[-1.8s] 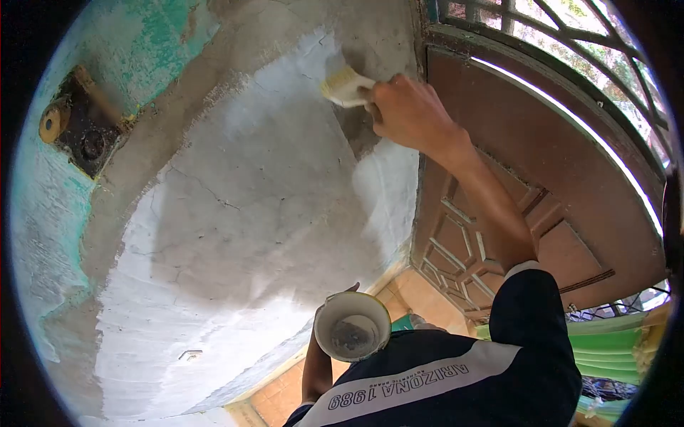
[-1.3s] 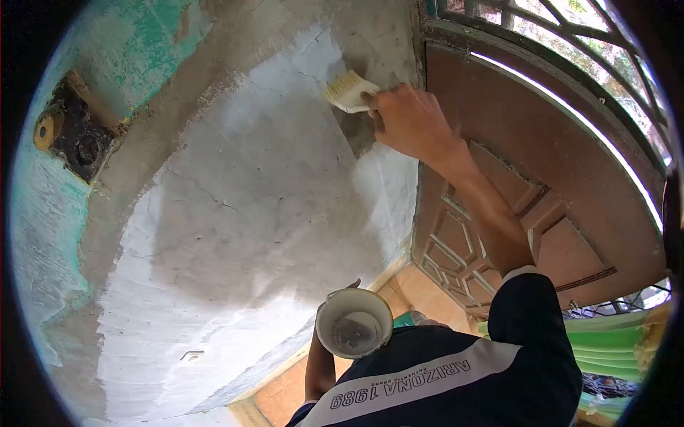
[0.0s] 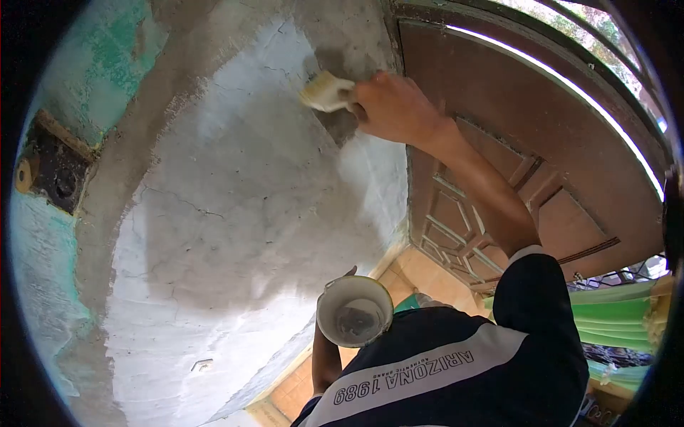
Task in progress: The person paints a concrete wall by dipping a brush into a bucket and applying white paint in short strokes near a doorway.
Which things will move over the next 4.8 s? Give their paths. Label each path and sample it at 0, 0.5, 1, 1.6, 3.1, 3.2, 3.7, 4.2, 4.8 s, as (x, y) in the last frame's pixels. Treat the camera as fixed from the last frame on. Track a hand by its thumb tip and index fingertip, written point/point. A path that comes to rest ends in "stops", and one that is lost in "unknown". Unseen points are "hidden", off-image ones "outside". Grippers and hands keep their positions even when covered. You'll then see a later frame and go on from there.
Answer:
white paintbrush with red-tipped handle: (338, 95) (324, 51) (356, 122) (332, 91) (307, 37) (318, 57) (354, 119) (326, 84) (332, 87)
right hand: (362, 101)/(355, 97) (348, 75)/(337, 58) (359, 117)/(363, 113) (355, 105)/(350, 97) (342, 50)/(336, 39) (344, 65)/(334, 55) (374, 124)/(365, 117) (354, 99)/(337, 86) (358, 94)/(344, 84)

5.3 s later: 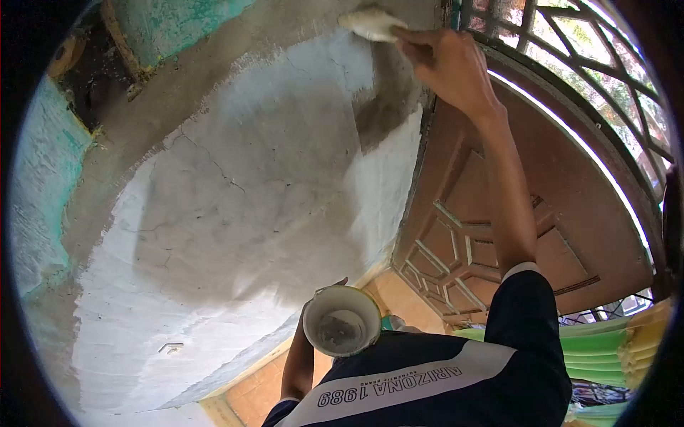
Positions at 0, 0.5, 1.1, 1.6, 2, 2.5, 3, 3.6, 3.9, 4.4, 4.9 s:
white paintbrush with red-tipped handle: (384, 28) (412, 29) (385, 29) (406, 21) (414, 14) (396, 10) (397, 41) (400, 11) (390, 25) (400, 24) (403, 31)
small white paint bucket: (342, 320) (331, 323) (326, 321) (326, 320) (330, 319) (337, 319) hidden hidden hidden hidden (349, 314)
left hand: (332, 292)/(341, 279) (323, 292)/(334, 281) (317, 292)/(333, 284) (318, 292)/(331, 282) (327, 291)/(334, 279) (334, 290)/(342, 277) unknown
right hand: (410, 56)/(404, 39) (429, 60)/(424, 46) (414, 48)/(401, 32) (432, 33)/(418, 19) (438, 38)/(425, 20) (429, 31)/(418, 16) (424, 48)/(414, 38) (427, 27)/(419, 15) (416, 36)/(407, 25) (417, 35)/(411, 35) (425, 41)/(420, 43)

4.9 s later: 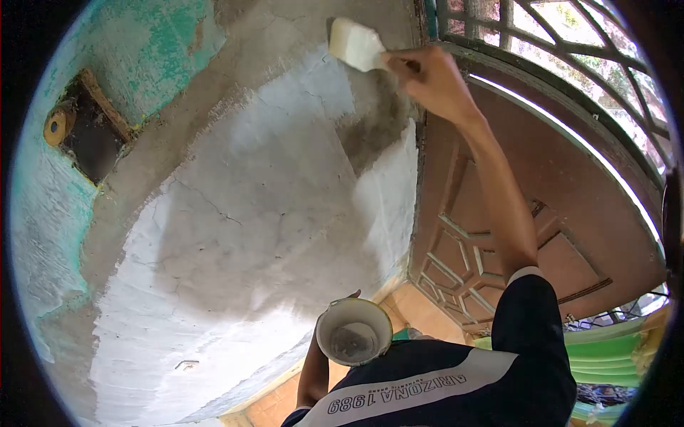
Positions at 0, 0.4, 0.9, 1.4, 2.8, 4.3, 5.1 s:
white paintbrush with red-tipped handle: (368, 51) (361, 56) (380, 31) (372, 39) (336, 67) (331, 86) (370, 49)
small white paint bucket: (354, 332) (347, 333) (344, 335) (341, 338) (344, 341) (329, 343) (341, 344)
left hand: (349, 305)/(354, 291) (343, 306)/(351, 295) (341, 308)/(350, 298) (338, 311)/(347, 300) (337, 314)/(348, 303) (322, 318)/(334, 306) (335, 314)/(346, 302)
right hand: (391, 59)/(388, 60) (384, 65)/(385, 66) (391, 40)/(395, 55) (382, 39)/(398, 59) (350, 76)/(366, 89) (345, 92)/(366, 114) (386, 65)/(400, 87)

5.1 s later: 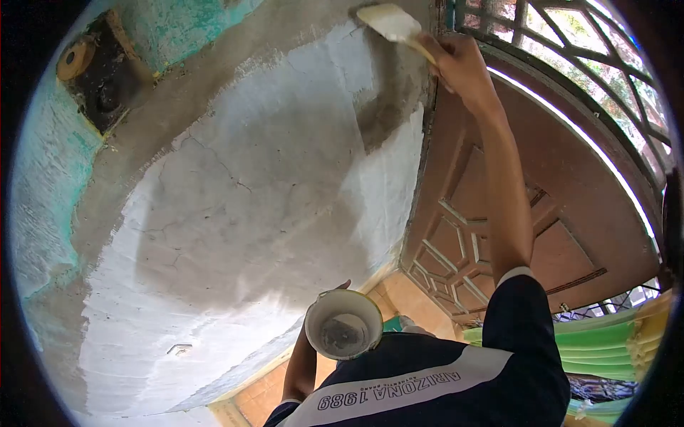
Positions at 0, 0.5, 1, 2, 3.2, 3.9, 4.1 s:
white paintbrush with red-tipped handle: (401, 29) (390, 162) (372, 299) (349, 336) (332, 334) (342, 341) (359, 282)
small white paint bucket: (343, 325) (356, 321) (367, 329) (355, 339) (349, 339) (337, 341) (332, 339)
left hand: (338, 293)/(348, 282) (357, 302)/(363, 290) (392, 393)/(394, 383) (362, 417)/(368, 409) (333, 390)/(341, 383) (327, 331)/(335, 323) (322, 309)/(337, 301)
right hand: (416, 45)/(425, 67) (403, 163)/(410, 174) (398, 288)/(383, 281) (353, 332)/(357, 327) (347, 341)/(350, 335) (357, 344)/(358, 336) (378, 290)/(374, 285)

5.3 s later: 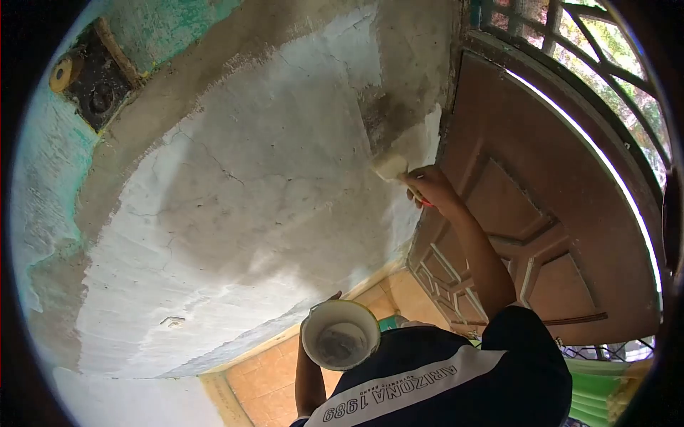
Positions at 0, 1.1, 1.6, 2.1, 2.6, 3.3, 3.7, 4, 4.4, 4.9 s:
white paintbrush with red-tipped handle: (397, 170) (391, 93) (398, 156) (390, 137) (391, 84) (389, 83) (391, 144) (395, 121) (394, 113) (410, 118)
small white paint bucket: hidden (337, 348) (341, 344) (347, 338) (350, 331) (352, 303) (350, 296) (347, 294) stops
right hand: (401, 171)/(406, 188) (397, 104)/(398, 123) (400, 157)/(405, 170) (391, 146)/(395, 160) (396, 91)/(394, 109) (394, 87)/(396, 106) (396, 146)/(398, 160) (400, 124)/(404, 140) (396, 131)/(408, 134) (413, 139)/(421, 142)

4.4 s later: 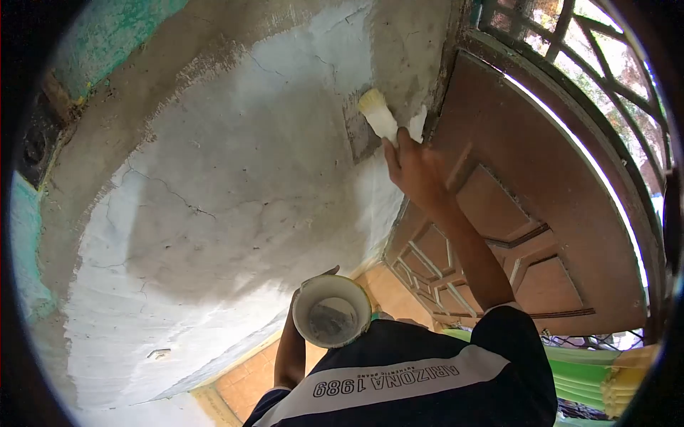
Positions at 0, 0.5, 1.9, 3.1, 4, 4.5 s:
white paintbrush with red-tipped handle: (384, 122) (403, 128) (382, 116) (389, 159) (393, 121) (391, 143)
small white paint bucket: (331, 311) (334, 316) (337, 329) (338, 326) (333, 322) (330, 318)
left hand: (331, 298)/(338, 285) (333, 299)/(340, 286) (328, 303)/(331, 287) (320, 293)/(325, 283) (312, 283)/(320, 279) (313, 278)/(322, 277)
right hand: (387, 142)/(400, 146) (407, 153)/(415, 155) (395, 136)/(393, 150) (399, 164)/(400, 186) (399, 130)/(408, 156) (399, 148)/(411, 171)

